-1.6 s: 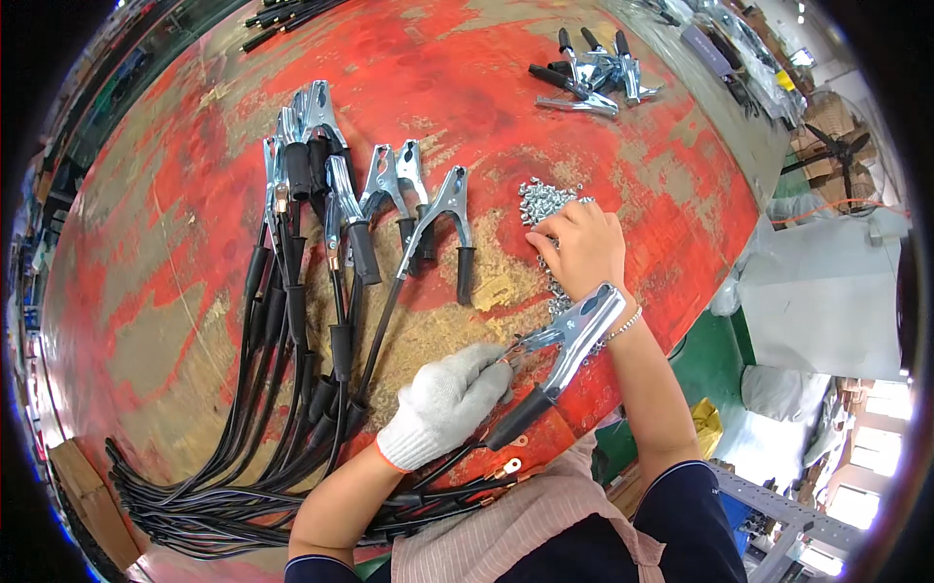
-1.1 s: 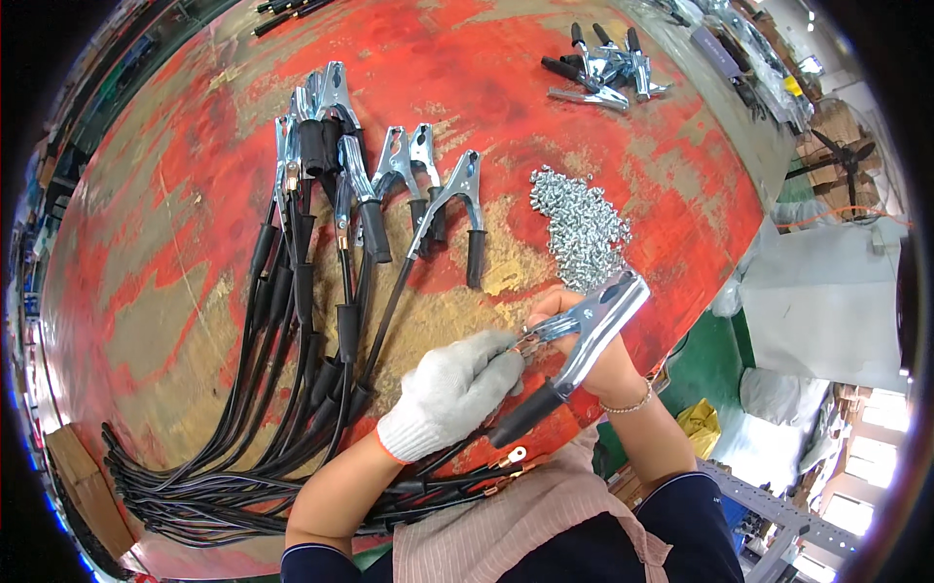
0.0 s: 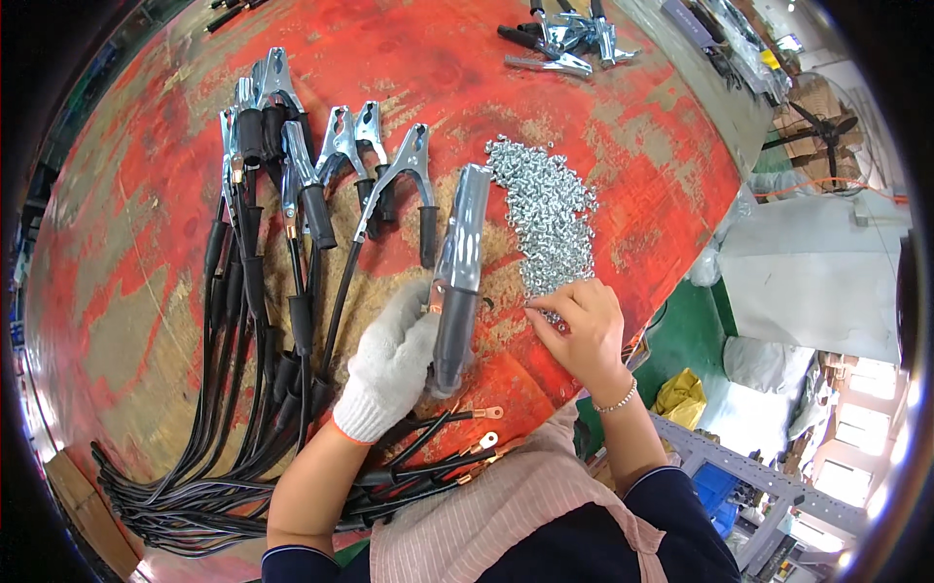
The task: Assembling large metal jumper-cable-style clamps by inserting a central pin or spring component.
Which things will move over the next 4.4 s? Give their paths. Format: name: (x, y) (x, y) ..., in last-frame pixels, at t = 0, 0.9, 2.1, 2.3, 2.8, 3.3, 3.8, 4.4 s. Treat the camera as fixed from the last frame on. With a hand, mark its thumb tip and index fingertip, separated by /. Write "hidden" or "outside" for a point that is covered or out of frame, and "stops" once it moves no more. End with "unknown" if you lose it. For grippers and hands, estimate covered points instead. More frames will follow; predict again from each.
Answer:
silver clamp with black grip: (461, 255) (518, 258) (521, 257) (521, 257) (520, 256) (522, 257) (515, 251) (513, 258)
left hand: (431, 306)/(453, 292) (461, 338)/(462, 300) (462, 340)/(464, 303) (463, 339)/(465, 302) (461, 339)/(465, 301) stops
right hand: (535, 315)/(541, 307) (485, 315)/(483, 302) (481, 317)/(486, 309) (477, 319)/(482, 303) (478, 323)/(486, 301) (474, 325)/(481, 305) (472, 320)/(478, 298) (485, 329)/(477, 312)

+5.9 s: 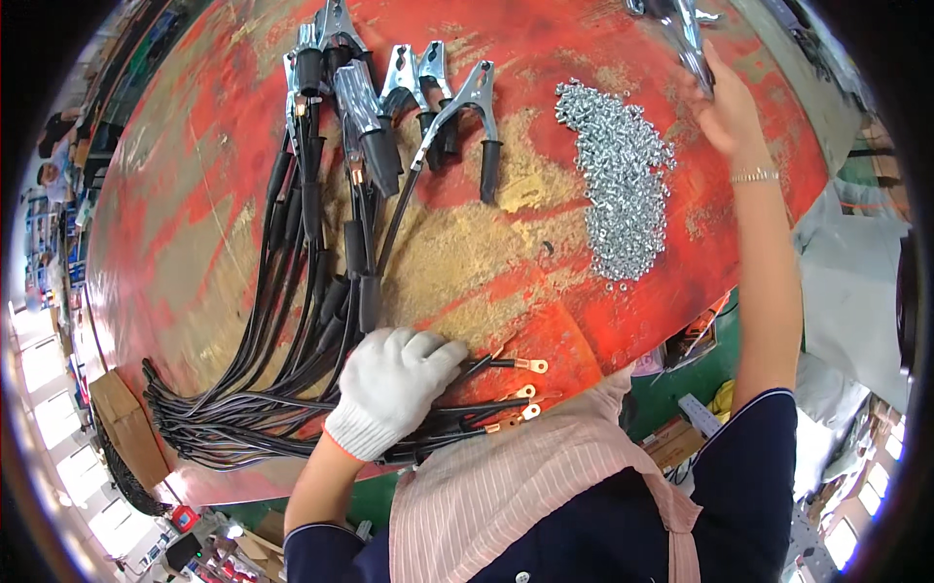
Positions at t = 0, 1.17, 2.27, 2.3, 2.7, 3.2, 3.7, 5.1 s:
silver clamp with black grip: (683, 32) (659, 278) (615, 229) (587, 211) (561, 195) (605, 231) (631, 273) (558, 195)
black cable with copper lug: (470, 366) (458, 388) (430, 367) (426, 363) (425, 369) (444, 385) (435, 394) (423, 381)
left hand: (452, 372)/(456, 352) (532, 297)/(522, 300) (522, 263)/(526, 249) (514, 252)/(519, 238) (511, 247)/(524, 249) (532, 278)/(541, 267) (542, 300)/(552, 296) (514, 259)/(527, 235)
right hand: (702, 56)/(673, 50) (687, 276)/(650, 245) (647, 238)/(631, 212) (644, 224)/(634, 198) (600, 212)/(603, 211) (600, 203)/(602, 196) (594, 269)/(595, 248) (592, 283)/(597, 275)

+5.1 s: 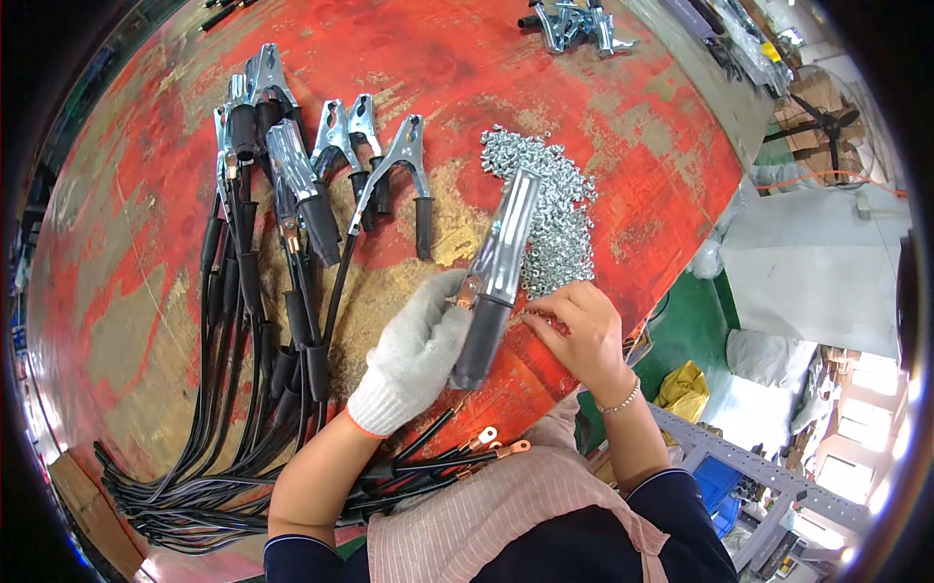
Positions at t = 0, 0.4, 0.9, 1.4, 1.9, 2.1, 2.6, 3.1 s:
silver clamp with black grip: (504, 248) (548, 255) (547, 252) (545, 251) (540, 250) (538, 249) (409, 178) (354, 182)
black cable with copper lug: (391, 440) (409, 449) (410, 445) (411, 445) (408, 448) (404, 447) (375, 259) (329, 258)
left hand: (461, 311)/(469, 284) (479, 329)/(480, 293) (479, 329)/(479, 292) (473, 326)/(476, 292) (470, 325)/(472, 289) (467, 324)/(470, 288) (377, 273)/(349, 222) (347, 297)/(337, 251)
right hand: (533, 320)/(538, 311) (504, 310)/(510, 297) (490, 312)/(501, 298) (510, 326)/(503, 308) (513, 331)/(497, 301) (509, 327)/(491, 301) (567, 223)/(575, 198) (548, 16)/(568, 2)

